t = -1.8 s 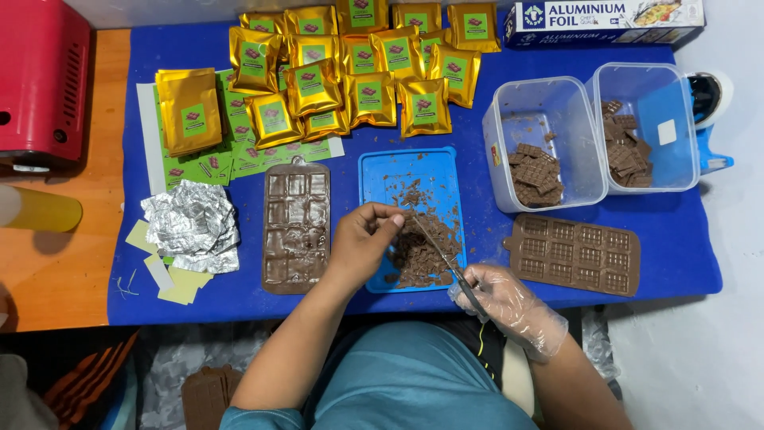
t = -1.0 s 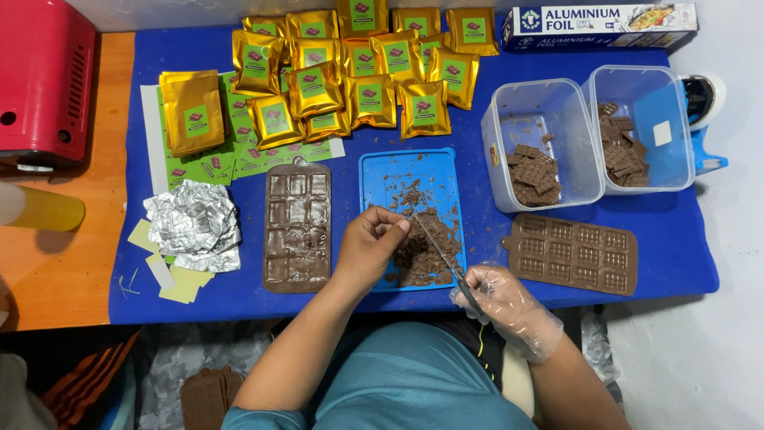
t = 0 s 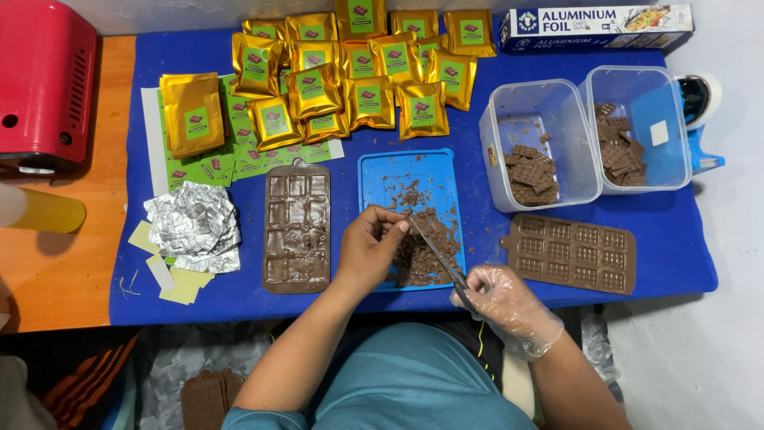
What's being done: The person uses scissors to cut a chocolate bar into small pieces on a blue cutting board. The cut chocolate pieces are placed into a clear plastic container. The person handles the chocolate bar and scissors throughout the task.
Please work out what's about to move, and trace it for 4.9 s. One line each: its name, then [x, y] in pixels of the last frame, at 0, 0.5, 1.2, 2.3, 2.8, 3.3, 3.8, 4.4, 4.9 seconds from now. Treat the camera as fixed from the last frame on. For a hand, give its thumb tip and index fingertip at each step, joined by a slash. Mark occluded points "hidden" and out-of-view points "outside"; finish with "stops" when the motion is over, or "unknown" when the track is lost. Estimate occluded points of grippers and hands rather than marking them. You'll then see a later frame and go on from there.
metal scissors with dark handles: [449, 270] [458, 243] [456, 247] [453, 249] [453, 250] [457, 246] [454, 247] [450, 248] [441, 249]
left hand: [401, 223]/[401, 220] [416, 238]/[419, 226] [400, 237]/[406, 208] [406, 250]/[421, 219] [405, 249]/[418, 219] [394, 260]/[390, 198] [385, 260]/[394, 203] [387, 263]/[392, 206] [386, 265]/[413, 209]
right hand: [446, 295]/[465, 299] [470, 279]/[495, 265] [467, 283]/[493, 264] [461, 285]/[490, 265] [464, 285]/[491, 268] [460, 288]/[489, 265] [460, 287]/[485, 263] [457, 288]/[480, 265] [450, 291]/[475, 263]

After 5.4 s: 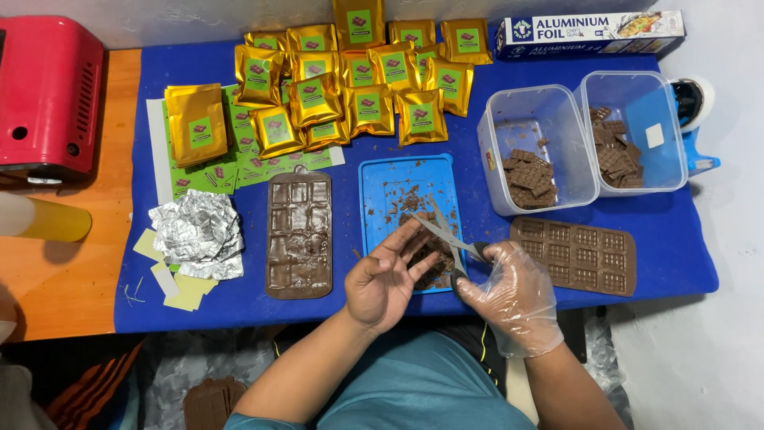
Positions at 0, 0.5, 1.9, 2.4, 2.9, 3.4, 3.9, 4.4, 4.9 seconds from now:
metal scissors with dark handles: [454, 241] [460, 233] [452, 246] [455, 245] [456, 241] [467, 236] [457, 232] [458, 242] [436, 284]
left hand: [388, 270]/[421, 219] [390, 271]/[413, 218] [403, 260]/[415, 220] [401, 260]/[415, 224] [394, 261]/[406, 213] [387, 269]/[386, 234] [392, 268]/[389, 236] [395, 271]/[392, 241] [417, 283]/[416, 246]
right hand: [455, 281]/[485, 258] [465, 275]/[492, 255] [456, 281]/[488, 260] [459, 279]/[489, 259] [460, 273]/[489, 258] [471, 262]/[490, 256] [458, 254]/[482, 256] [452, 262]/[471, 266] [434, 325]/[455, 311]

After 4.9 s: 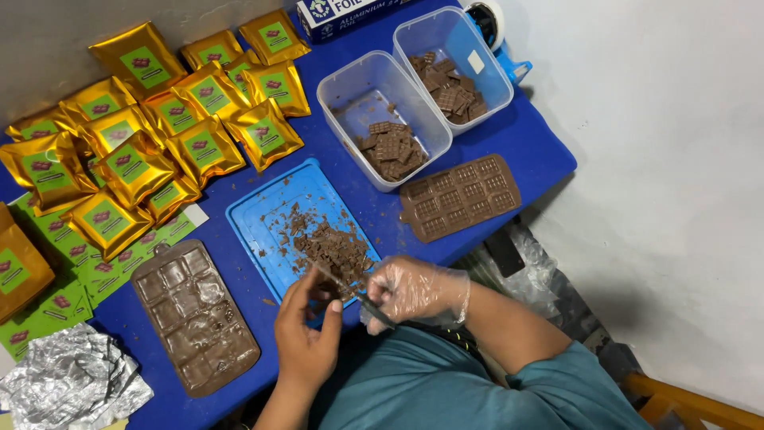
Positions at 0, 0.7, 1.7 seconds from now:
metal scissors with dark handles: [355, 293] [355, 288] [363, 246]
left hand: [334, 303]/[317, 268] [353, 290]/[352, 286] [224, 319]/[133, 337]
right hand: [371, 332]/[383, 308] [372, 319]/[388, 304] [375, 272]/[405, 260]

